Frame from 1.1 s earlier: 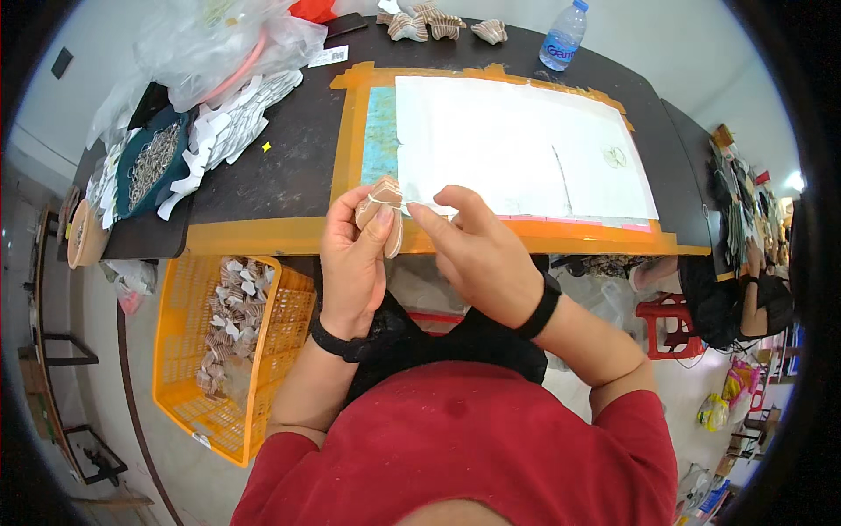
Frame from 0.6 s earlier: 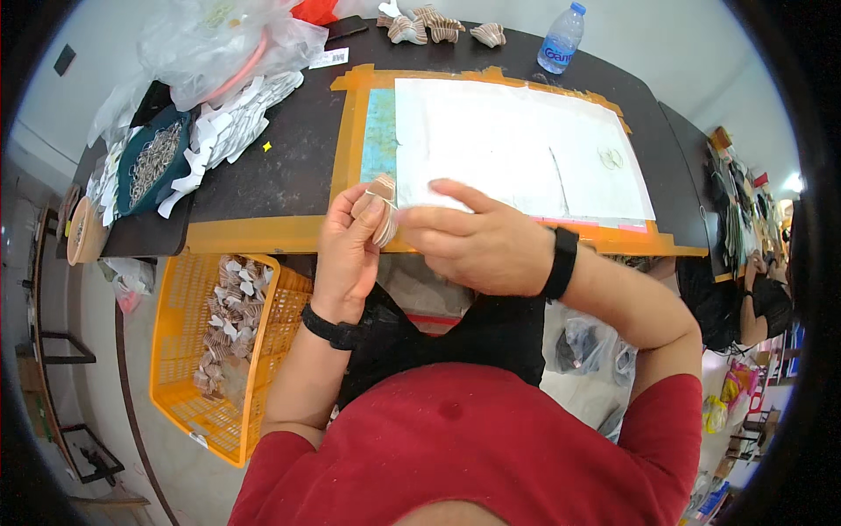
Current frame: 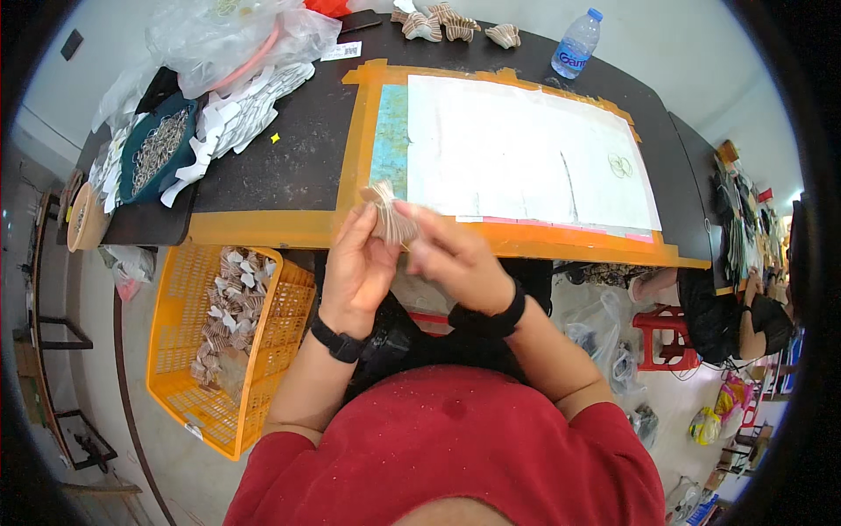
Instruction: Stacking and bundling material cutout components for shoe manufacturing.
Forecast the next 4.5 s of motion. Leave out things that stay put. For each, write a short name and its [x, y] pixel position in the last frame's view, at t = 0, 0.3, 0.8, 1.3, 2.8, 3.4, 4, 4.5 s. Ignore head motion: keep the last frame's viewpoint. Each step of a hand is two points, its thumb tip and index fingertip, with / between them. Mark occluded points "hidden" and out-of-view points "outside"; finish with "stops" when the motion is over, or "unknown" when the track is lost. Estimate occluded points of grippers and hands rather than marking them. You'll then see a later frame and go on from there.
bundle of tan and white cutouts: [390, 217] [410, 238] [407, 250] hidden hidden hidden hidden hidden
bundle of tan and white cutouts: [460, 28] [460, 28] [460, 28] hidden [457, 29] [442, 190] stops
bundle of tan and white cutouts: [422, 26] [422, 26] [422, 26] [422, 26] [422, 26] [422, 26] [417, 67] [421, 76]
bundle of tan and white cutouts: [402, 16] [402, 16] [402, 16] [402, 16] [402, 16] [402, 16] [382, 48] [370, 106]
bundle of tan and white cutouts: [440, 14] [440, 14] [440, 14] [440, 14] [440, 14] [431, 14] [410, 45] [414, 56]
left hand: [364, 206]/[376, 192] [382, 223]/[404, 203] [412, 268]/[397, 229] [264, 386]/[259, 385] [397, 266]/[384, 223] [399, 273]/[391, 237] stops
right hand: [418, 249]/[399, 205] [443, 233]/[427, 234] [419, 254]/[408, 203] [437, 255]/[418, 245] [461, 43]/[460, 21] [409, 13]/[430, 0] [388, 63]/[408, 54] [493, 49]/[500, 34]

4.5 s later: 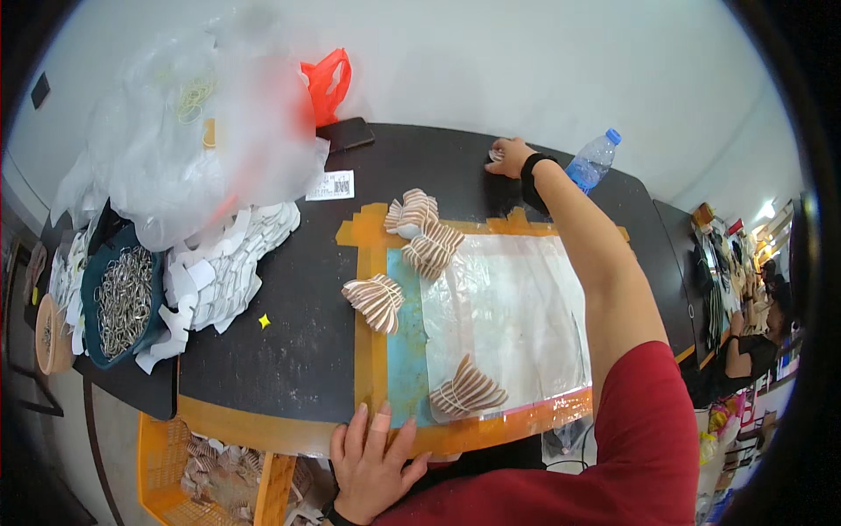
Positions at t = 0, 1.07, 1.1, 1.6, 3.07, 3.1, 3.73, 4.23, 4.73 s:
bundle of tan and white cutouts: [467, 392] [435, 431] [445, 438] [434, 446] [424, 439] [415, 439] [435, 435] [500, 420] hidden
bundle of tan and white cutouts: [498, 155] [453, 302] stops
pale rubber band: hidden hidden hidden hidden [490, 444] [484, 449] [491, 433] [537, 471] [597, 513]
left hand: [418, 455]/[406, 427] [428, 449]/[418, 393] [437, 458]/[427, 401] [434, 464]/[409, 408] [449, 456]/[431, 419] [436, 454]/[423, 415] [408, 438]/[438, 402] [478, 395]/[476, 368] [403, 460]/[409, 471]
right hand: [483, 166]/[490, 142] [505, 442]/[506, 387] [496, 460]/[497, 404] [491, 371]/[496, 348] [513, 429]/[513, 436] [521, 429]/[521, 437] [521, 424]/[515, 429] [551, 410]/[545, 407] [628, 523]/outside

